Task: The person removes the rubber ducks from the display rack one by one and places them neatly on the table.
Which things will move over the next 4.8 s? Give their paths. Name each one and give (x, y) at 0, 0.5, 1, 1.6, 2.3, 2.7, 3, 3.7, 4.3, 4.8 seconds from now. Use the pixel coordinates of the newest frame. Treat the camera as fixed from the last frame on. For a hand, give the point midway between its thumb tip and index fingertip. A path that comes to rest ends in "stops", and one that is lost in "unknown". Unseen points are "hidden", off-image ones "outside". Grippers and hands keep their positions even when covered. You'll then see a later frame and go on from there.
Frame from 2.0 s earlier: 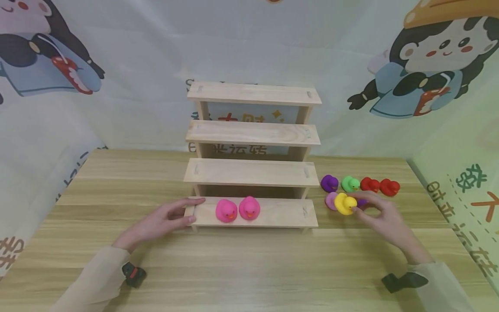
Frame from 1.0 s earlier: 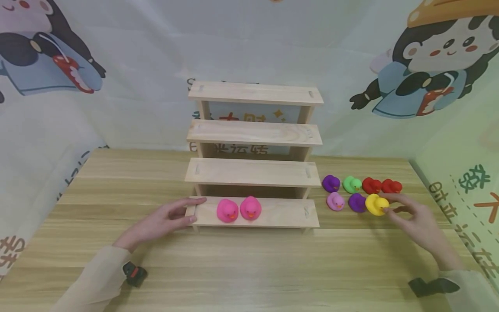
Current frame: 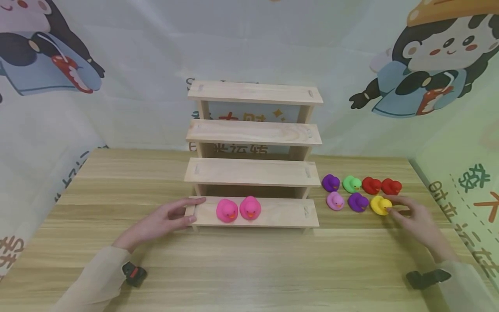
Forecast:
right hand: (369, 200) (369, 198) (372, 194) (360, 193) (338, 193) (322, 195) (308, 198) (277, 206) (255, 204) (246, 205)

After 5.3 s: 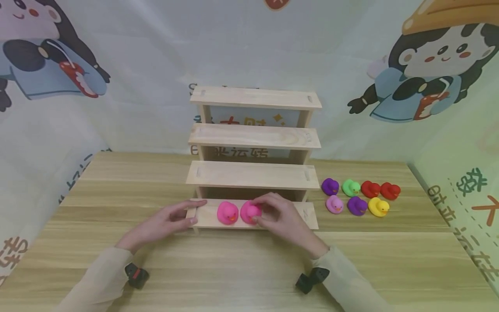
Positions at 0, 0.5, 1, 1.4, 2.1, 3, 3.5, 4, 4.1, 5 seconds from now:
hot pink rubber duck: (250, 212) (259, 211) (267, 209) (276, 208) (296, 210) (322, 208) (338, 205) (357, 205) (362, 204) (392, 202)
right hand: (246, 208) (254, 206) (263, 204) (271, 204) (290, 206) (315, 203) (332, 202) (349, 201) (353, 200) (380, 198)

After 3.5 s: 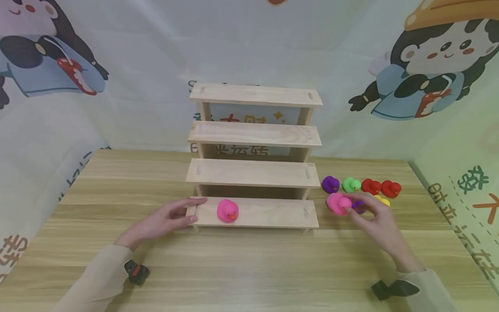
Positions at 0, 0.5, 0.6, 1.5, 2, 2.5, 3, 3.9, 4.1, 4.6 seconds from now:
hot pink rubber duck: (338, 204) (358, 203) (362, 202) (392, 200) (400, 201) (403, 204) stops
right hand: (333, 200) (350, 199) (354, 199) (380, 196) (389, 196) (393, 196) (390, 198) (392, 193) (384, 192) (363, 194)

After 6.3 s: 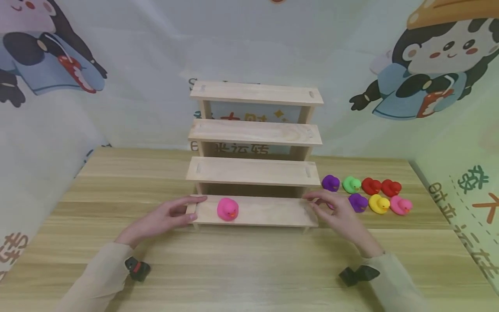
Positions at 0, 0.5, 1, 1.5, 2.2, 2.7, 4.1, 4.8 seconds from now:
hot pink rubber duck: (228, 209) (228, 209) (228, 209) (228, 209) (227, 209) (233, 208) (266, 206) (284, 208)
right hand: (296, 198) (276, 198) (258, 201) (243, 203) (224, 204) (228, 204) (260, 202) (278, 204)

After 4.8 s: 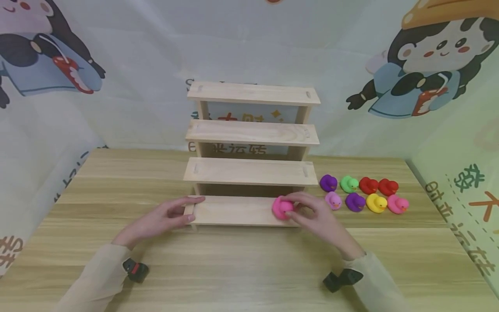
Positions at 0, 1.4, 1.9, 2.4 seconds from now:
hot pink rubber duck: (282, 208) (322, 209) (330, 213) (334, 219)
right hand: (276, 204) (315, 204) (321, 208) (324, 214)

